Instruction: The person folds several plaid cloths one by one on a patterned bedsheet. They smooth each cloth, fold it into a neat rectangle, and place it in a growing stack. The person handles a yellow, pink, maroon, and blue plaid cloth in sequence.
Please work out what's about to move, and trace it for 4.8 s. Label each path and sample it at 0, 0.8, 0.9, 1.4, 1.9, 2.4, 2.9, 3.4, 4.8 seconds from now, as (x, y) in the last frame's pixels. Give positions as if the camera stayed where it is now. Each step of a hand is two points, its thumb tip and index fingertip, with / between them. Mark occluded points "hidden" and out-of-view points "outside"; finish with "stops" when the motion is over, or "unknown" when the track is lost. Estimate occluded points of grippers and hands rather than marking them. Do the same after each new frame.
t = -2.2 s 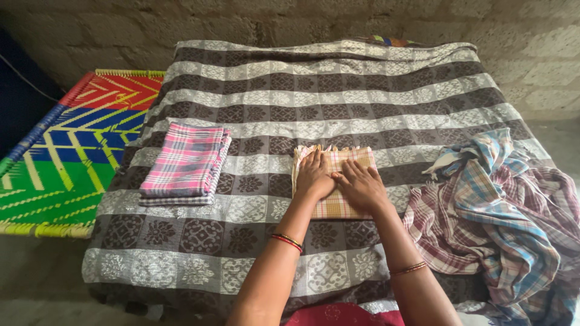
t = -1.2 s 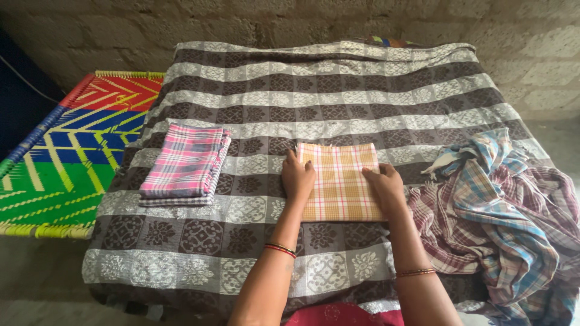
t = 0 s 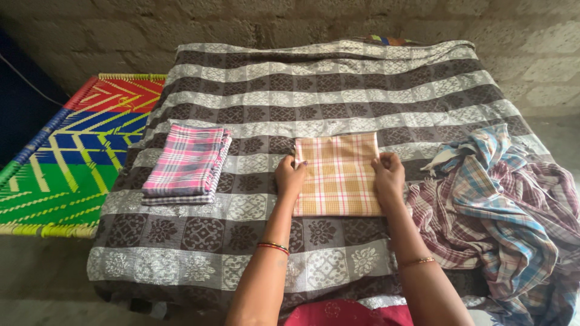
yellow plaid cloth: (337, 176) (337, 177) (338, 176) (342, 173) (348, 128) (320, 168) (330, 180) stops
left hand: (303, 162)/(297, 163) (298, 159)/(289, 157) (298, 159)/(290, 157) (301, 159)/(296, 160) (294, 154)/(302, 156) (265, 145)/(297, 145) (305, 172)/(306, 161) (303, 168)/(278, 146) (299, 179)/(294, 159)
right hand: (374, 161)/(377, 159) (367, 160)/(366, 165) (369, 165)/(364, 173) (366, 170)/(360, 169) (356, 139)/(362, 107) (328, 191)/(304, 165) (349, 217)/(310, 195) (293, 170)/(299, 152) (355, 180)/(370, 164)

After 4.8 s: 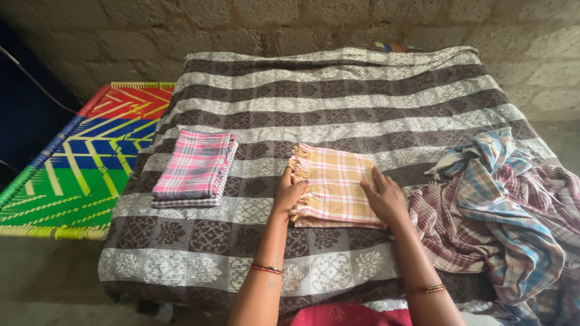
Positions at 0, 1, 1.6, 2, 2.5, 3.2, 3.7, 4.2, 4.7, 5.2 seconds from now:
yellow plaid cloth: (337, 186) (336, 183) (337, 184) (338, 184) (337, 183) (342, 179) (330, 154) (304, 132) (275, 113) (252, 96)
left hand: (307, 181)/(301, 161) (306, 180)/(297, 158) (303, 182)/(295, 159) (300, 185)/(305, 160) (307, 180)/(310, 174) (311, 181)/(313, 174) (306, 165)/(305, 148) (283, 138)/(280, 125) (254, 120)/(251, 109) (231, 101)/(230, 92)
right hand: (363, 182)/(377, 166) (376, 218)/(381, 197) (392, 219)/(381, 195) (390, 197)/(395, 183) (382, 182)/(373, 175) (373, 171)/(364, 162) (357, 155)/(352, 140) (327, 132)/(325, 119) (297, 113)/(297, 102) (272, 98)/(272, 89)

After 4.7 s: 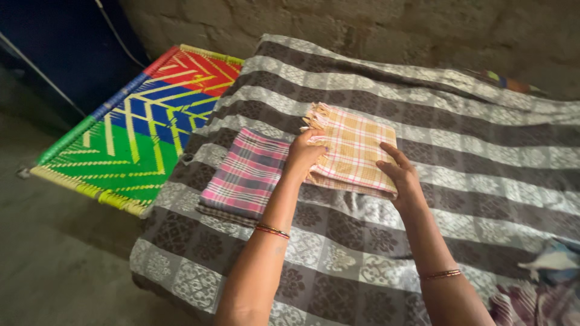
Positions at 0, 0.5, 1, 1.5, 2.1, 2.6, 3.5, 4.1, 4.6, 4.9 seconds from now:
yellow plaid cloth: (352, 150) (331, 123) (315, 107) (298, 109) (293, 108) (285, 115) stops
left hand: (325, 149)/(324, 136) (304, 118)/(305, 106) (287, 100)/(290, 87) (265, 105)/(270, 91) (260, 109)/(260, 96) (276, 109)/(274, 109) (290, 119)/(275, 99) (304, 137)/(304, 116) (310, 142)/(303, 119) (315, 148)/(305, 125)
right hand: (380, 163)/(382, 145) (354, 134)/(356, 120) (331, 116)/(336, 103) (316, 123)/(318, 105) (304, 129)/(309, 112) (297, 134)/(296, 120) (291, 151)/(318, 131) (296, 155)/(315, 133) (300, 163)/(318, 144) (306, 165)/(319, 146)

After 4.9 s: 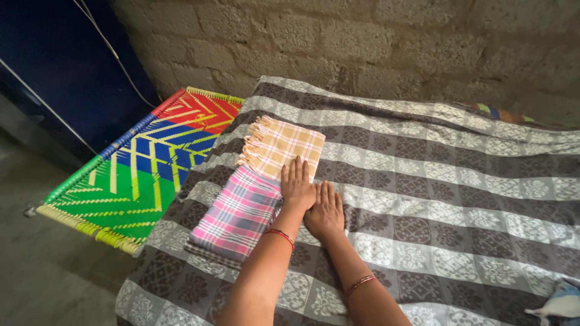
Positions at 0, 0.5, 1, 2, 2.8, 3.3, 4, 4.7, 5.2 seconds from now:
maroon plaid cloth: hidden outside outside outside outside outside outside outside (495, 308)
left hand: (315, 183)/(304, 161) (334, 203)/(327, 180) (372, 222)/(363, 194) (442, 256)/(430, 225) (488, 300)/(475, 262) outside/(479, 291) outside (486, 325)/(482, 314) (433, 276)/(433, 267)
right hand: (305, 202)/(318, 182) (321, 224)/(345, 197) (358, 246)/(383, 216) (441, 263)/(470, 246) (485, 295)/(528, 279) (494, 313)/(551, 301) outside outside outside

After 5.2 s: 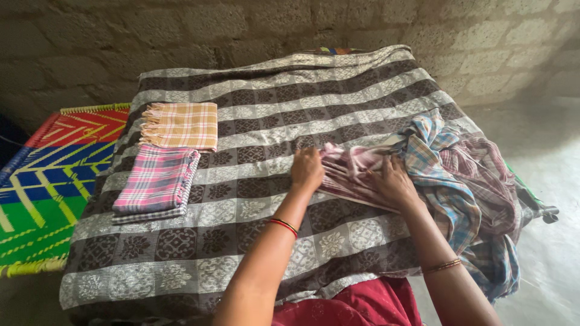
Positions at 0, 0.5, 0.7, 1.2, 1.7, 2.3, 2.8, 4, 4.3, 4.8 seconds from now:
maroon plaid cloth: (376, 177) (352, 173) (352, 172) (340, 166) (335, 159) (321, 152) (315, 149) (316, 164) (326, 153) (332, 153)
left hand: (314, 159)/(313, 154) (284, 154)/(282, 148) (298, 158)/(299, 151) (333, 151)/(328, 134) (330, 146)/(329, 141) (300, 134)/(301, 132) (265, 121)/(265, 114) (260, 136)/(261, 127) (327, 141)/(325, 129) (341, 157)/(332, 136)
right hand: (368, 172)/(387, 154) (356, 178)/(364, 161) (358, 172)/(360, 158) (337, 145)/(333, 134) (336, 137)/(328, 122) (335, 151)/(345, 142) (335, 176)/(351, 148) (355, 156)/(350, 137) (337, 154)/(331, 134) (337, 159)/(334, 128)

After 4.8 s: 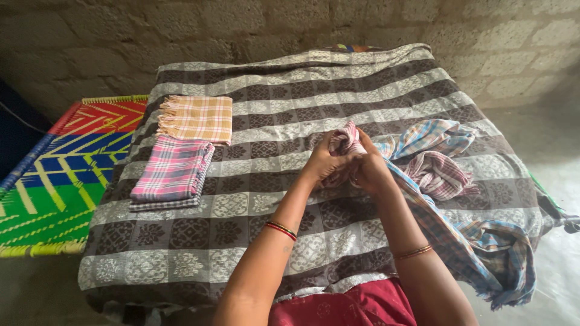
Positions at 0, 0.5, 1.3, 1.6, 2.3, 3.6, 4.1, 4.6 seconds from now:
maroon plaid cloth: (345, 152) (349, 153) (352, 152) (370, 149) (422, 145) (427, 145) stops
blue plaid cloth: (421, 201) (421, 201) (418, 187) (446, 168) (489, 133) (463, 185) (464, 162) (469, 174)
left hand: (356, 156)/(347, 134) (348, 157)/(341, 134) (338, 145)/(328, 128) (355, 138)/(347, 120) (415, 118)/(407, 99) (422, 122)/(412, 103) (421, 128)/(408, 112) (419, 126)/(405, 109)
right hand: (352, 158)/(350, 126) (352, 156)/(350, 135) (395, 164)/(406, 173) (435, 141)/(437, 125) (539, 10)/outside (455, 161)/(477, 142) (482, 110)/(481, 99) (442, 118)/(441, 121)

